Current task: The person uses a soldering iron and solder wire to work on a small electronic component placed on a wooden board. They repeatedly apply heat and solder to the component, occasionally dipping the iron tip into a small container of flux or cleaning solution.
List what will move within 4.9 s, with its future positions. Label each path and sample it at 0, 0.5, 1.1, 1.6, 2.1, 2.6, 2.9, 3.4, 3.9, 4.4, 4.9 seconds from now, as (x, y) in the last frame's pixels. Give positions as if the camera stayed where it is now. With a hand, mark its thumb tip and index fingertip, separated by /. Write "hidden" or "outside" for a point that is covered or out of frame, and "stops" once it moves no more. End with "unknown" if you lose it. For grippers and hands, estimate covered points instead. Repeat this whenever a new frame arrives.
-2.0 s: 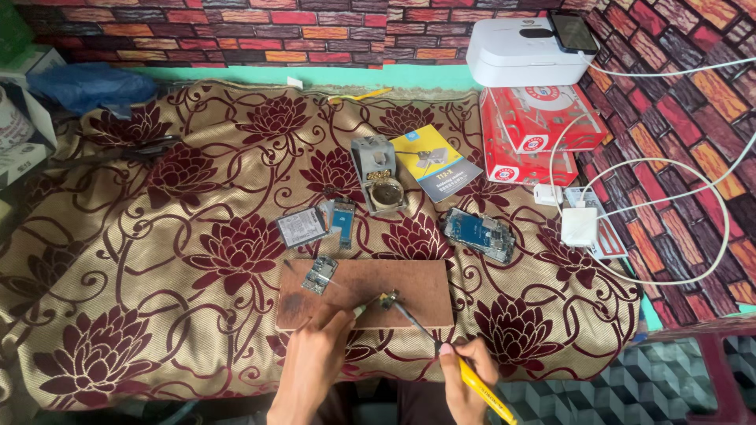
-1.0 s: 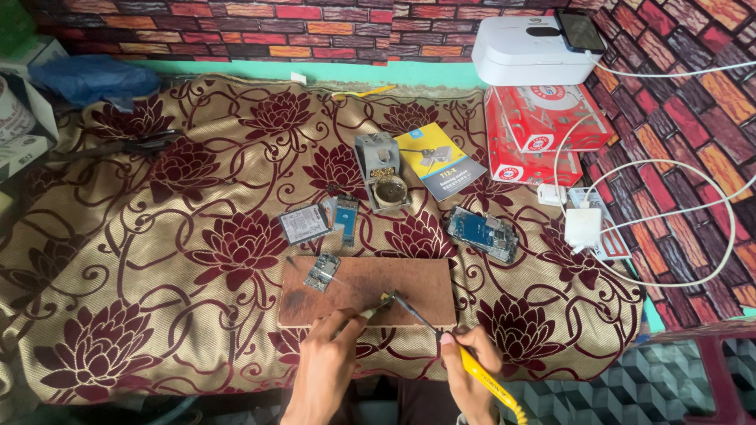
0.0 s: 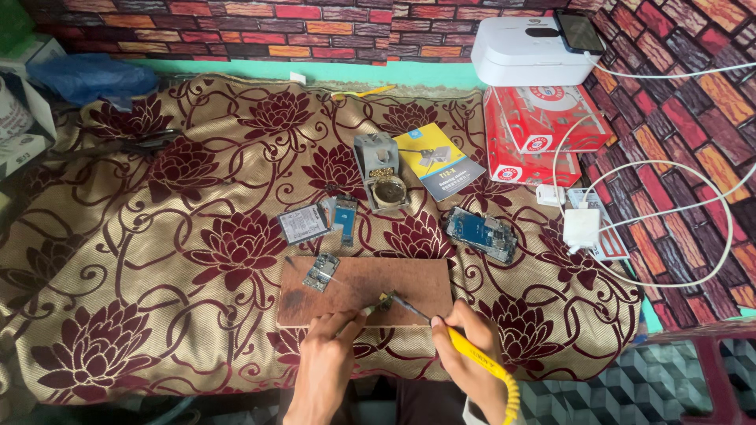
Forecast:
yellow soldering iron: (456, 339) (437, 309) (447, 308) (447, 311) (448, 310) (445, 310) (443, 311) (465, 335) (470, 352) (448, 358) (427, 361)
small screwdriver with white cap: (365, 312) (363, 311) (366, 311) (351, 316) (350, 300) (364, 301) (373, 302) (372, 300) (374, 302) stops
left hand: (344, 341)/(360, 313) (346, 343)/(359, 314) (346, 345)/(362, 314) (362, 320)/(353, 298) (355, 309)/(353, 289) (365, 312)/(363, 279) (373, 313)/(376, 283) (371, 310)/(372, 283) (373, 310)/(373, 285) stops
right hand: (434, 322)/(450, 333) (418, 298)/(436, 305) (429, 299)/(447, 305) (427, 299)/(445, 306) (429, 299)/(446, 306) (427, 300)/(445, 305) (423, 300)/(441, 305) (446, 319)/(459, 332) (447, 331)/(460, 344) (428, 334)/(442, 347) (412, 340)/(426, 355)

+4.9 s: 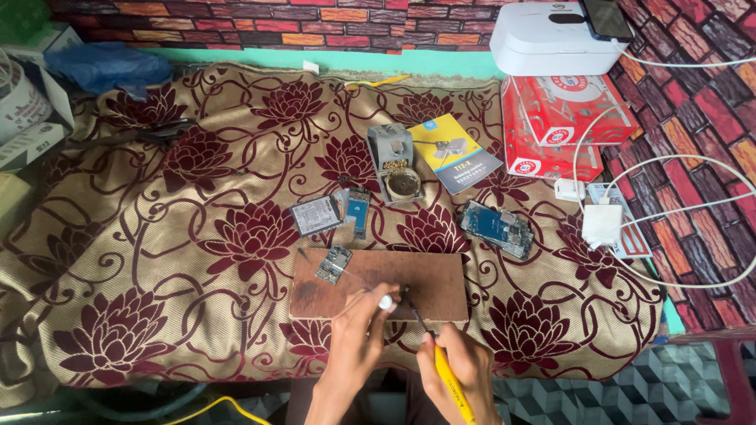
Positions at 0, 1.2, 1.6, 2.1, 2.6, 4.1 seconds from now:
yellow soldering iron: (441, 359) (439, 363) (434, 361) (443, 373) (443, 374) (452, 375)
right hand: (426, 338)/(440, 353) (425, 343)/(440, 360) (421, 342)/(435, 359) (430, 348)/(442, 363) (430, 348)/(443, 361) (437, 353)/(451, 361)

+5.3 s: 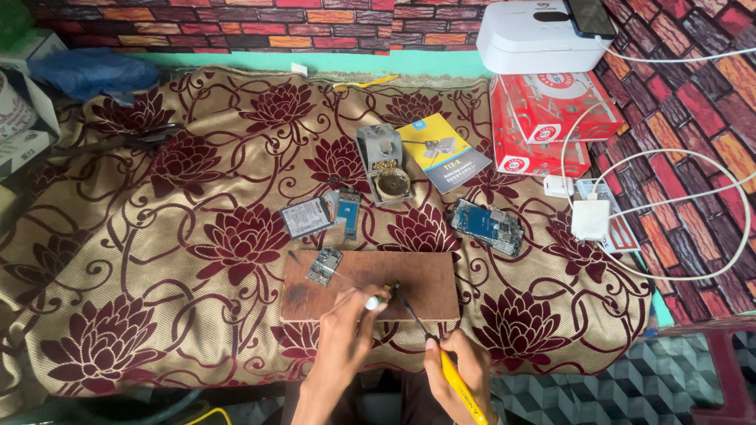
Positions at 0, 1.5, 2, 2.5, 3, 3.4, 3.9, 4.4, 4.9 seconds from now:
yellow soldering iron: (446, 364) (441, 363) (450, 369) (479, 248) (429, 186) (427, 183) (440, 184) (435, 201) (452, 204)
right hand: (429, 343)/(444, 354) (426, 342)/(440, 356) (433, 344)/(446, 356) (459, 226)/(469, 240) (415, 172)/(427, 179) (411, 170)/(424, 177) (425, 171)/(435, 179) (419, 190)/(429, 198) (436, 187)/(445, 198)

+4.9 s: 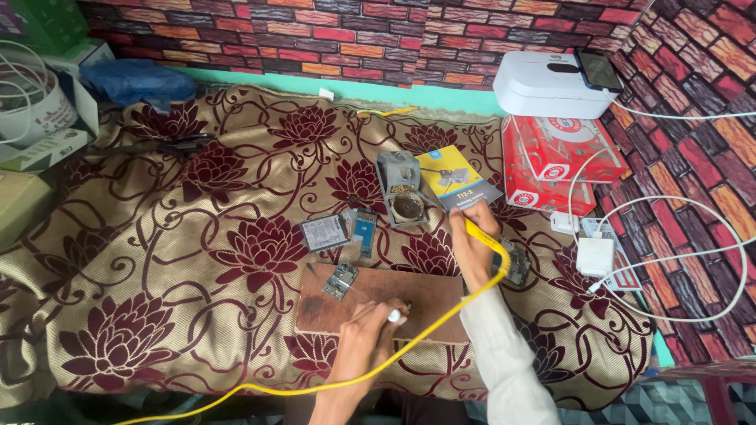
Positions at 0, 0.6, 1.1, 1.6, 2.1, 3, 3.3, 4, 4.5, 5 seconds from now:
yellow soldering iron: (470, 227) (498, 351) (493, 341) (498, 344) (501, 352) (481, 371) (459, 378) stops
right hand: (456, 210)/(464, 221) (476, 335)/(487, 350) (471, 327)/(484, 341) (475, 329)/(491, 342) (481, 338)/(492, 349) (459, 352)/(473, 365) (443, 359)/(457, 372) (443, 360)/(456, 370) (444, 360)/(459, 373) (446, 361)/(460, 375)

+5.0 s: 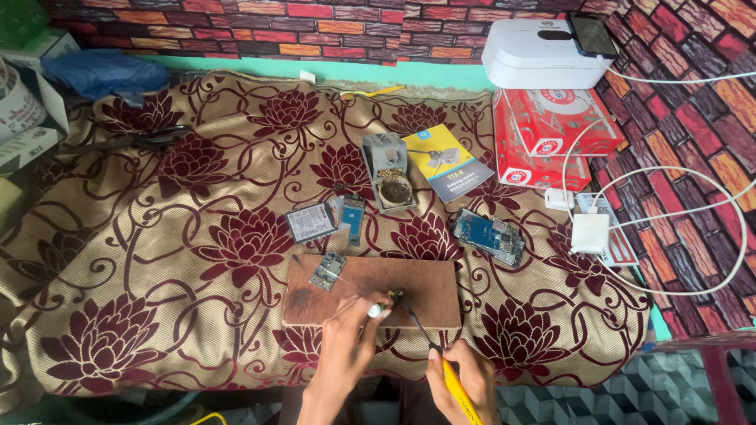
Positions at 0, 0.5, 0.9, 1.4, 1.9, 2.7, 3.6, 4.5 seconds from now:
yellow soldering iron: (448, 372) (447, 372) (447, 375) (447, 375) (447, 375) (446, 372) (477, 335) (465, 318)
right hand: (433, 353)/(447, 366) (433, 354)/(446, 365) (432, 355)/(446, 366) (432, 356)/(446, 366) (432, 356)/(446, 366) (431, 352)/(445, 364) (457, 323)/(455, 318) (442, 304)/(444, 311)

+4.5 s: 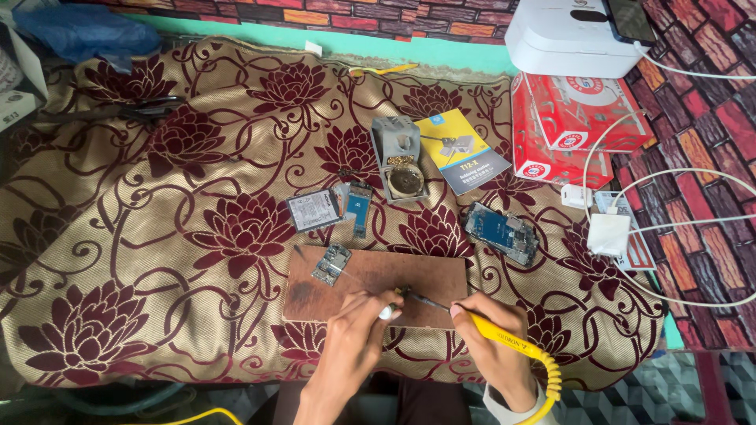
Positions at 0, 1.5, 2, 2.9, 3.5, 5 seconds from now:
yellow soldering iron: (482, 325) (480, 308) stops
right hand: (458, 308)/(460, 316) (459, 297)/(461, 304) stops

